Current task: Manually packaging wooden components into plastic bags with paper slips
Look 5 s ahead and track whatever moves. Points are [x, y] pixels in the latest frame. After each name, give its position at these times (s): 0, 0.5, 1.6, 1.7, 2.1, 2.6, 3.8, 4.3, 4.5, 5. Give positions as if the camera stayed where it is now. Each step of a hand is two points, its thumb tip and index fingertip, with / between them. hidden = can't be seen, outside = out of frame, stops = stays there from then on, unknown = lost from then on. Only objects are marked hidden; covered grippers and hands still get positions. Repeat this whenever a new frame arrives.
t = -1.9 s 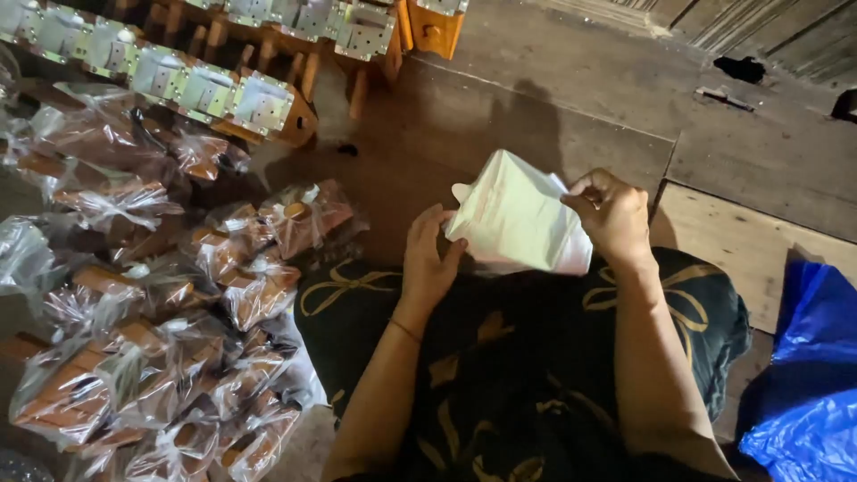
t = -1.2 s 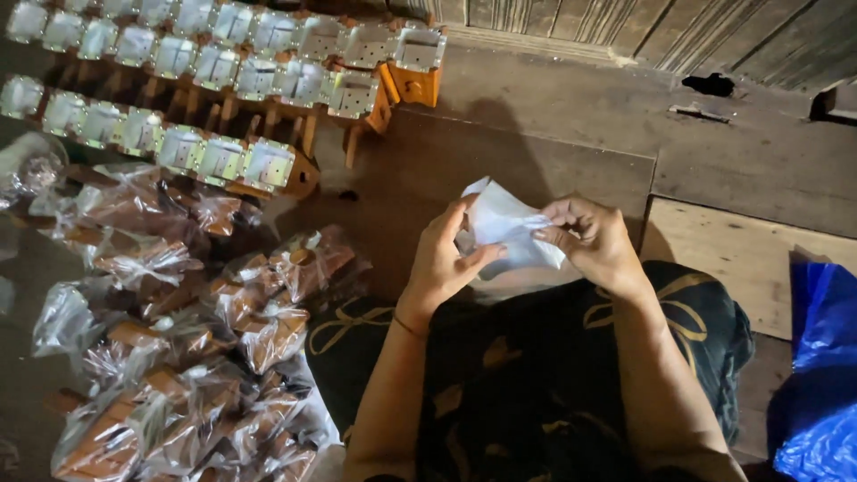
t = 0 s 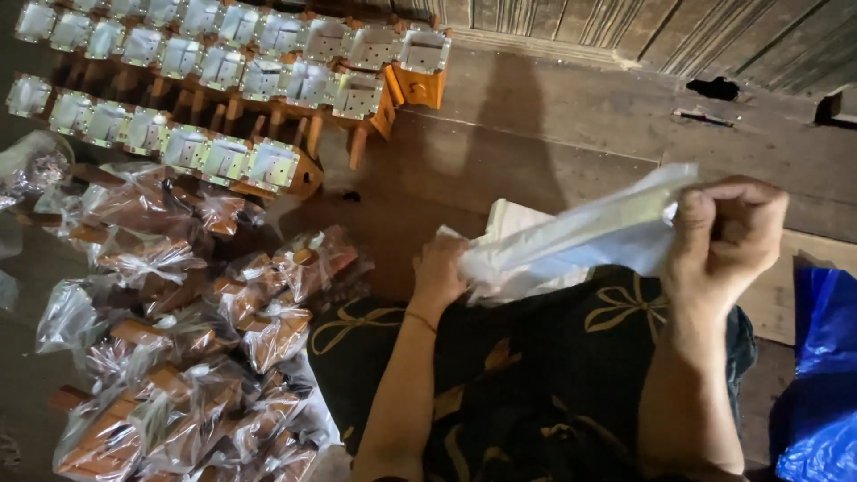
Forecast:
clear plastic bag: [583, 234] [538, 260] [460, 274] [441, 260] [194, 300] [472, 324] [449, 270] [434, 262] [430, 249] [460, 273]
stack of flat plastic bags: [522, 254] [525, 251] [547, 256] [542, 252] [538, 248] [513, 251] stops
left hand: [473, 275]/[463, 239] [538, 259]/[536, 214] [440, 242]/[407, 207] [400, 237]/[352, 207] [17, 287]/outside [516, 255]/[508, 188] [454, 247]/[447, 250] [402, 256]/[385, 245] [362, 248]/[347, 248] [407, 259]/[406, 242]
right hand: [684, 191]/[695, 196] [540, 248]/[556, 225] [501, 274]/[518, 250] [471, 312]/[491, 247] [513, 273]/[494, 246] [507, 285]/[498, 227] [487, 254]/[491, 245] [499, 241]/[500, 247] [523, 227]/[529, 226] [510, 241]/[494, 239]

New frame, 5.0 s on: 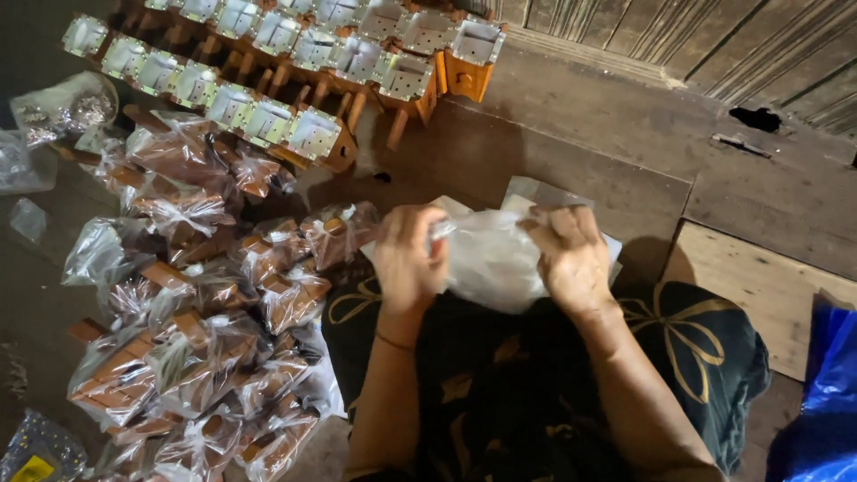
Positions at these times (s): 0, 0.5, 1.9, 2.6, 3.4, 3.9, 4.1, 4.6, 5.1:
orange wooden block with metal bracket: [473, 56] [473, 56] [536, 143] [576, 149] [476, 236] [487, 221] [494, 223] [479, 205] [498, 215]
clear plastic bag: [489, 257] [488, 185] [494, 221] [473, 225] [453, 229] [459, 222] [474, 217] [479, 201] [499, 215]
left hand: [439, 237]/[441, 220] [441, 239]/[448, 242] [437, 217]/[436, 226] [433, 215]/[431, 215] [441, 215]/[448, 209] [451, 216]/[454, 216] [466, 224]/[471, 222] [473, 243]/[420, 219] [505, 268]/[470, 235]
right hand: [541, 233]/[526, 229] [558, 243]/[548, 233] [529, 174]/[529, 167] [601, 183]/[604, 177] [515, 229]/[522, 232] [526, 235]/[523, 237] [511, 243]/[511, 242] [533, 224]/[541, 233] [520, 212]/[529, 215]

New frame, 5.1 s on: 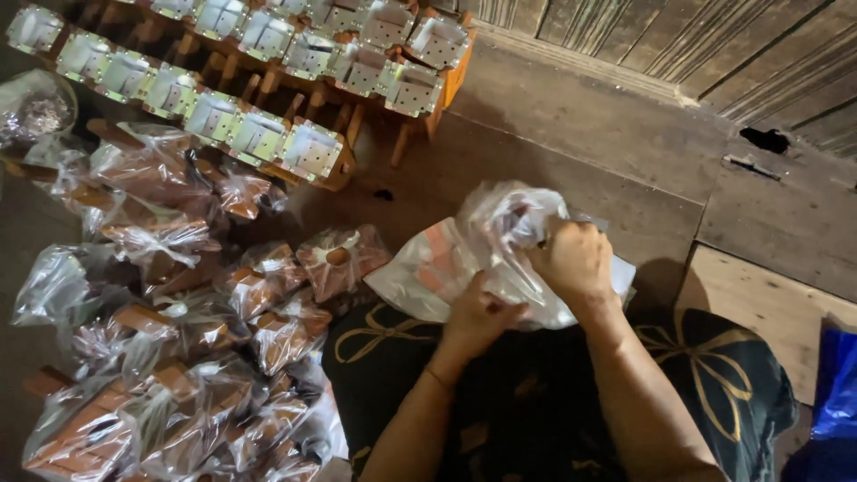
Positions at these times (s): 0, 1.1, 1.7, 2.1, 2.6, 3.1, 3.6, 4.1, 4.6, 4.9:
orange wooden block with metal bracket: [520, 248] [519, 276] [525, 274] [520, 271] [520, 271] [512, 272] stops
clear plastic bag: [516, 244] [529, 273] [529, 271] [521, 268] [519, 266] [511, 269] stops
left hand: [523, 302]/[481, 262] [459, 259]/[460, 243] [479, 231]/[489, 235] [507, 236]/[493, 210] [513, 250]/[494, 210] [490, 240]/[480, 220] [484, 241]/[492, 225] [456, 247]/[463, 234] [482, 240]/[486, 238] [494, 240]/[492, 228]
right hand: [539, 241]/[548, 245] [608, 281]/[618, 284] [573, 231]/[574, 229] [536, 229]/[537, 229] [519, 227]/[507, 217] [514, 253]/[507, 249] [512, 252]/[501, 237] [544, 260]/[546, 261] [549, 235]/[547, 235] [511, 224]/[514, 223]

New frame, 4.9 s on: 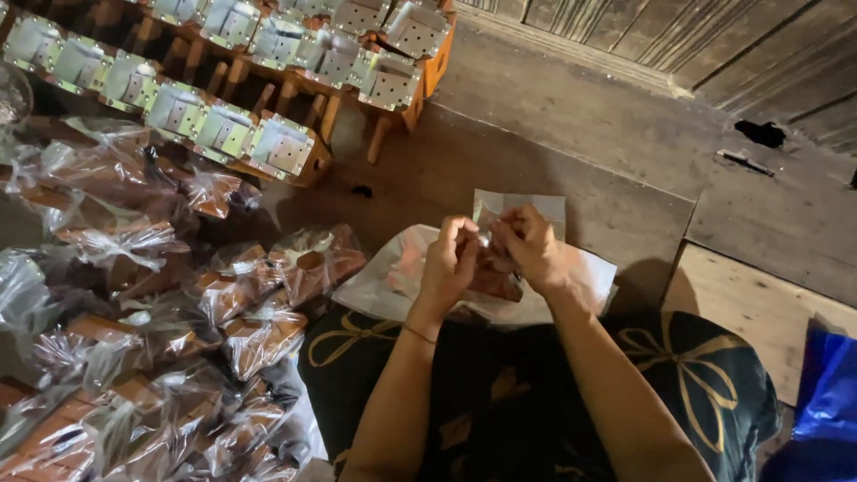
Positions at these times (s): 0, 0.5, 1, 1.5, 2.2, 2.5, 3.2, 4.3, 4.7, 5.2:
orange wooden block with metal bracket: [493, 277] [492, 280] [493, 272] [488, 276] [489, 273] [489, 274] [495, 273] outside outside outside
clear plastic bag: [491, 270] [490, 276] [491, 267] [486, 271] [486, 269] [487, 270] [494, 273] outside outside outside
left hand: [477, 243]/[474, 230] [484, 234]/[467, 222] [472, 249]/[451, 202] [476, 243]/[479, 218] [481, 244]/[477, 217] [478, 244]/[476, 224] [494, 267]/[493, 255] outside outside outside
right hand: [496, 225]/[500, 223] [480, 252]/[479, 243] [493, 237]/[488, 231] [481, 239]/[482, 240] [496, 238]/[496, 242] [487, 238]/[489, 244] [567, 245]/[584, 215] [558, 261]/[565, 237] [532, 281]/[555, 250] [430, 294]/[426, 296]

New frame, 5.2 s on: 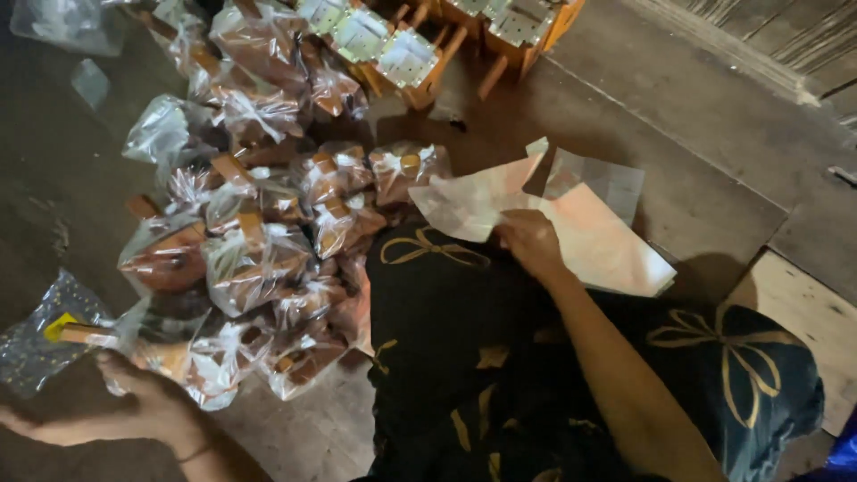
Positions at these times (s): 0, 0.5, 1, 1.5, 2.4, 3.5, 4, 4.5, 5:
clear plastic bag: [475, 201] [566, 220] [704, 232] [664, 218] [713, 225] [675, 236] [577, 245] [507, 220] [562, 217]
stack of flat plastic bags: [600, 244] [600, 244] [579, 232] stops
left hand: [115, 350]/[24, 411] [588, 299]/[542, 215] [552, 226]/[547, 211] [569, 223]/[530, 200] [387, 213]/[370, 228] [603, 233]/[603, 203] [596, 232]/[574, 244] [550, 235]/[535, 222] [500, 197]/[496, 192]
right hand: [503, 228]/[499, 229] [564, 260]/[572, 257] [775, 260]/[748, 270] [643, 263]/[681, 266] outside [795, 230]/[790, 216] [613, 244]/[613, 242] [612, 244]/[640, 219] [663, 232]/[679, 227]

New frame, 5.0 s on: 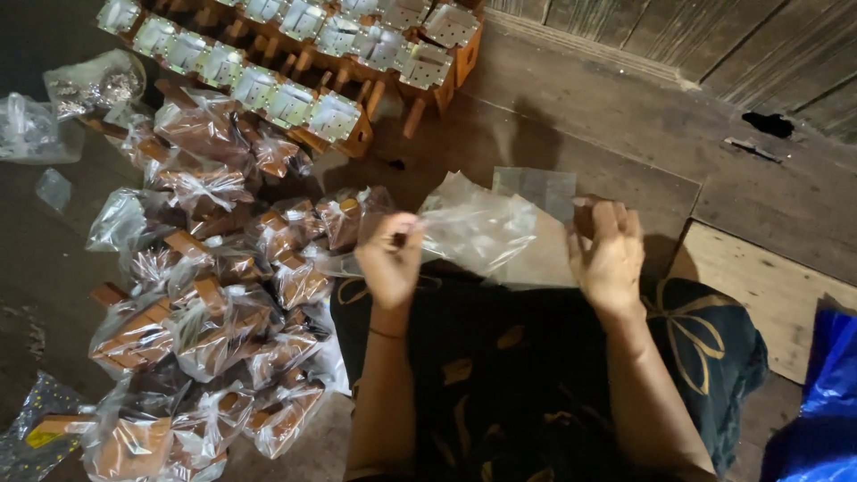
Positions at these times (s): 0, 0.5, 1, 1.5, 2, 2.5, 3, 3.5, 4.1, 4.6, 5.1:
orange wooden block with metal bracket: [426, 74] [426, 74] [426, 74] [426, 74] [435, 87] [562, 156] [499, 267] [473, 277] [490, 266] [524, 216] [515, 262]
clear plastic bag: [482, 230] [495, 236] [547, 187] [470, 228] [475, 234] [493, 254] [449, 260] [439, 261] [484, 273] [521, 235] [509, 260]
left hand: [427, 222]/[421, 219] [432, 235]/[431, 219] [463, 235]/[465, 234] [475, 254]/[478, 253] [480, 254]/[482, 253] [446, 226]/[451, 225] [424, 242]/[433, 249] [428, 257]/[435, 260] [523, 338]/[521, 336] [500, 305]/[470, 272] [514, 289]/[477, 252]
right hand: [569, 226]/[579, 220] [565, 225]/[546, 219] [564, 250]/[577, 243] [416, 129]/[460, 115] [436, 132]/[446, 119] [560, 213]/[564, 213] [521, 287]/[512, 272] [491, 293]/[495, 245] [547, 283]/[541, 229] [526, 278]/[533, 254] [543, 260]/[543, 257]

